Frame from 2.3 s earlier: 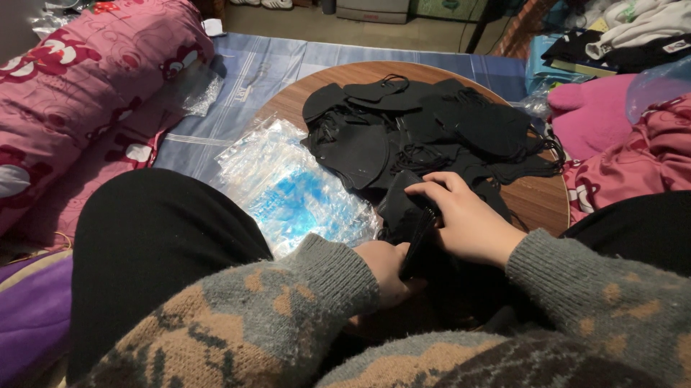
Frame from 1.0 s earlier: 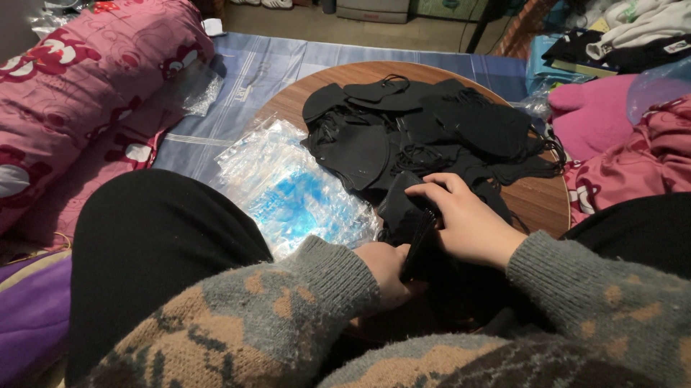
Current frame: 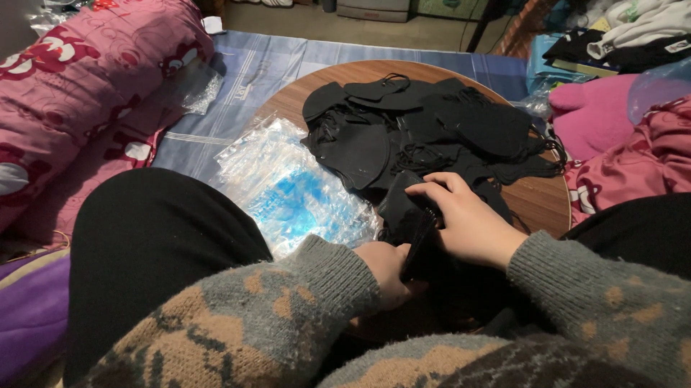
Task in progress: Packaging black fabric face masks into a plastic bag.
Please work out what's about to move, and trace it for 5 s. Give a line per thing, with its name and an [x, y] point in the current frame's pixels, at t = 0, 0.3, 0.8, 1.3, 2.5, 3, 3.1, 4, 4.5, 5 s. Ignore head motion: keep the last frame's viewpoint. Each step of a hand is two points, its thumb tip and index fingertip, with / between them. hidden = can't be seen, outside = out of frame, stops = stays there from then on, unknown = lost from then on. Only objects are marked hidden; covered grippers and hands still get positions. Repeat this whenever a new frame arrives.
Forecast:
stack of black face masks: [412, 228] [413, 229] [413, 228] [413, 229] [412, 228] [412, 230] [413, 230] [412, 229] [415, 225] [410, 202]
left hand: [425, 293]/[411, 259] [426, 292]/[413, 258] [425, 296]/[412, 262] [425, 292]/[412, 260] [426, 293]/[409, 263] [424, 292]/[410, 261] [425, 292]/[410, 263] [419, 286]/[409, 258] [404, 285]/[404, 252] [392, 252]/[394, 243]
right hand: [433, 228]/[410, 193] [428, 228]/[411, 193] [427, 229]/[412, 194] [430, 228]/[410, 194] [430, 226]/[410, 192] [427, 227]/[411, 192] [427, 227]/[409, 192] [426, 227]/[411, 193] [422, 218]/[418, 190] [451, 194]/[445, 181]

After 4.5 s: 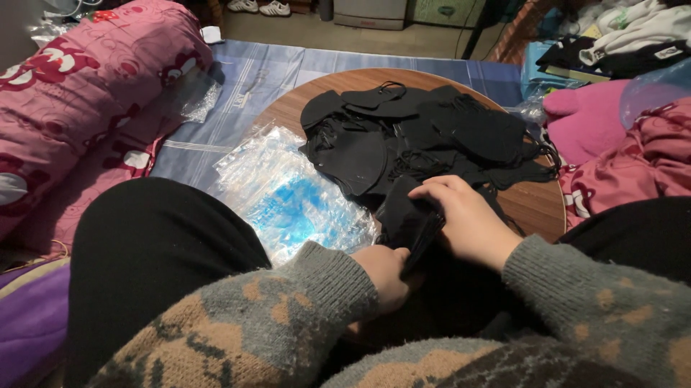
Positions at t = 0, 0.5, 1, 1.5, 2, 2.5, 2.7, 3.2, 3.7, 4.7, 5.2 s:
stack of black face masks: [412, 231] [407, 208] [350, 152] [345, 156] [345, 143] [424, 185] [418, 193] stops
left hand: [402, 291]/[402, 258] [389, 258]/[392, 249] [355, 167]/[359, 176] [354, 172]/[357, 180] [356, 155]/[355, 164] [388, 129]/[415, 172] [370, 135]/[423, 178] [423, 210]/[420, 228] [430, 217]/[431, 221] [441, 225]/[418, 218] [438, 224]/[411, 201]
right hand: [419, 224]/[415, 196] [448, 200]/[441, 187] [426, 221]/[431, 191] [424, 228]/[427, 198] [458, 195]/[459, 187] [445, 157]/[459, 137] [432, 167]/[437, 146] [417, 181]/[430, 116] [423, 173]/[443, 167] [401, 193]/[421, 153] [416, 177]/[425, 144]

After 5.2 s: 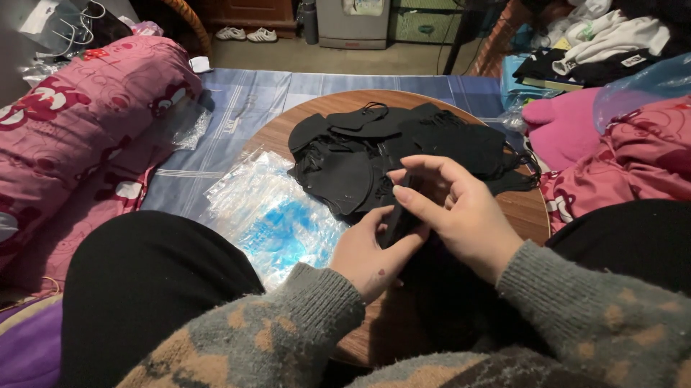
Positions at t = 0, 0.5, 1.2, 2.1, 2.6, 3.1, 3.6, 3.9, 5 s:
stack of black face masks: [399, 213] [400, 209] [413, 215] [417, 209] [408, 224] [409, 234] [417, 222] [417, 231] [403, 236]
clear plastic bag with blue print: hidden hidden hidden [273, 217] [285, 208] [364, 182] [364, 179] [364, 196] [397, 185]
left hand: [422, 239]/[396, 217] [417, 236]/[392, 210] [408, 220]/[390, 240] [247, 232]/[250, 252] [247, 152]/[234, 155] [366, 182]/[351, 186] [337, 160]/[272, 115] [349, 164]/[355, 179] [377, 203]/[390, 169]
right hand: [397, 195]/[405, 163] [399, 197]/[407, 155] [434, 176]/[428, 177] [434, 168]/[432, 173] [417, 190]/[413, 196] [411, 207]/[411, 206] [422, 182]/[422, 190] [418, 205]/[417, 205] [402, 215]/[403, 210]

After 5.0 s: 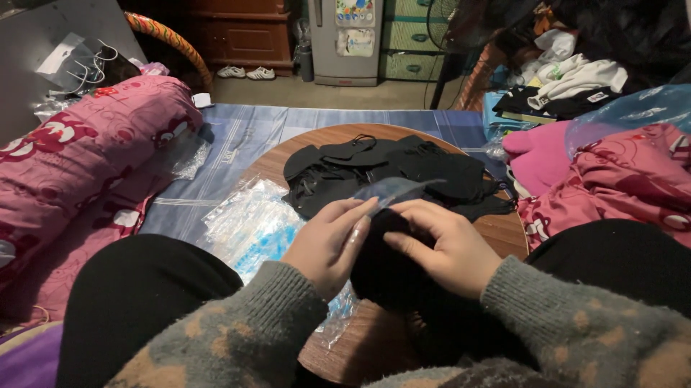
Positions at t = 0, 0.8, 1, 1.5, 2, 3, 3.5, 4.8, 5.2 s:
stack of black face masks: [391, 259] [420, 266] [407, 253] [414, 240] [413, 237] [403, 207] [409, 221] hidden hidden
clear plastic bag with blue print: [383, 210] [371, 217] [382, 217] [398, 218] [416, 230] [403, 201] [403, 214] hidden hidden
left hand: [365, 228]/[377, 196] [402, 257]/[411, 226] [378, 233]/[381, 207] [455, 295]/[475, 258] [362, 221]/[344, 201] [407, 226]/[398, 227] [403, 223]/[398, 227] [392, 258]/[399, 272] [391, 263]/[394, 274]
right hand: [389, 238]/[390, 234] [426, 207]/[413, 223] [414, 216]/[400, 223] [423, 222]/[411, 219] [402, 219]/[414, 201] [432, 194]/[427, 190] [430, 194]/[427, 192] outside outside

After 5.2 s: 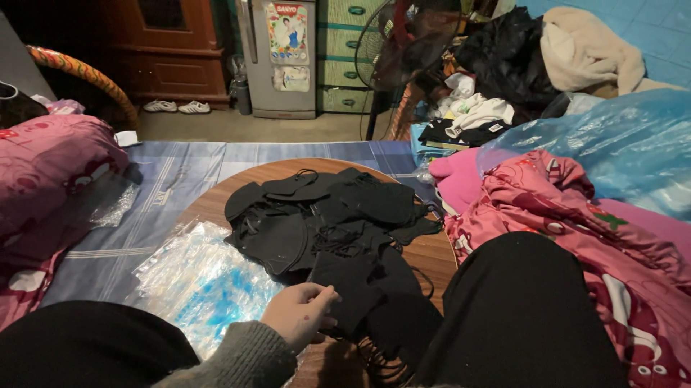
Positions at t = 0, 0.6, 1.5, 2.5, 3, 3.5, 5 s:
second stack of black face masks: [348, 287] [348, 287] [345, 295] [353, 258] [319, 262] [303, 256] [282, 250]
left hand: [333, 293]/[337, 304] [332, 299]/[333, 310] [333, 313]/[331, 317] [323, 251]/[313, 264] [311, 262]/[323, 274] [294, 260]/[307, 272] [271, 248]/[285, 256]
right hand: [619, 283]/[622, 255] [608, 259]/[605, 234] [361, 287]/[364, 258] [367, 228]/[373, 219] [367, 243]/[379, 229] [368, 258]/[379, 240] [381, 271]/[394, 249]

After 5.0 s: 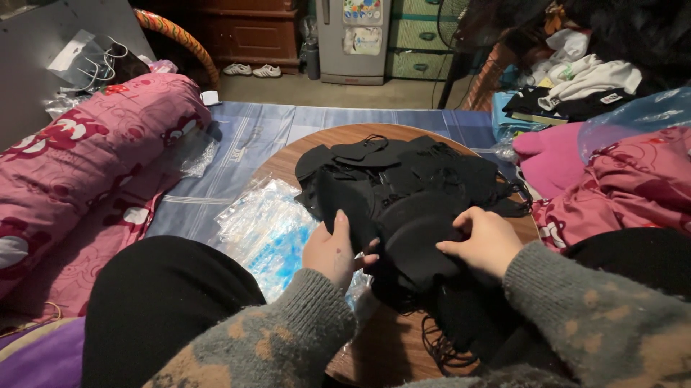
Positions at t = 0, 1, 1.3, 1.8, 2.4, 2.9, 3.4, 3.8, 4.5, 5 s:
second stack of black face masks: [348, 213] [352, 216] [350, 214] [416, 247] [414, 255] [408, 255] [347, 217] [348, 217] [351, 220] [353, 223]
left hand: [336, 211]/[347, 221] [346, 217]/[357, 226] [347, 213]/[356, 223] [388, 223]/[401, 243] [413, 257]/[419, 267] [402, 246]/[411, 261] [328, 206]/[335, 219] [326, 207]/[334, 221] [331, 208]/[337, 225] [336, 211]/[339, 228]
right hand: [444, 248]/[460, 226] [445, 245]/[459, 231] [461, 189]/[475, 182] [436, 201]/[431, 192] [420, 223]/[415, 196] [415, 237]/[404, 202] [435, 247]/[437, 226] [434, 259]/[442, 228] [432, 253]/[438, 220] [429, 255]/[435, 217]

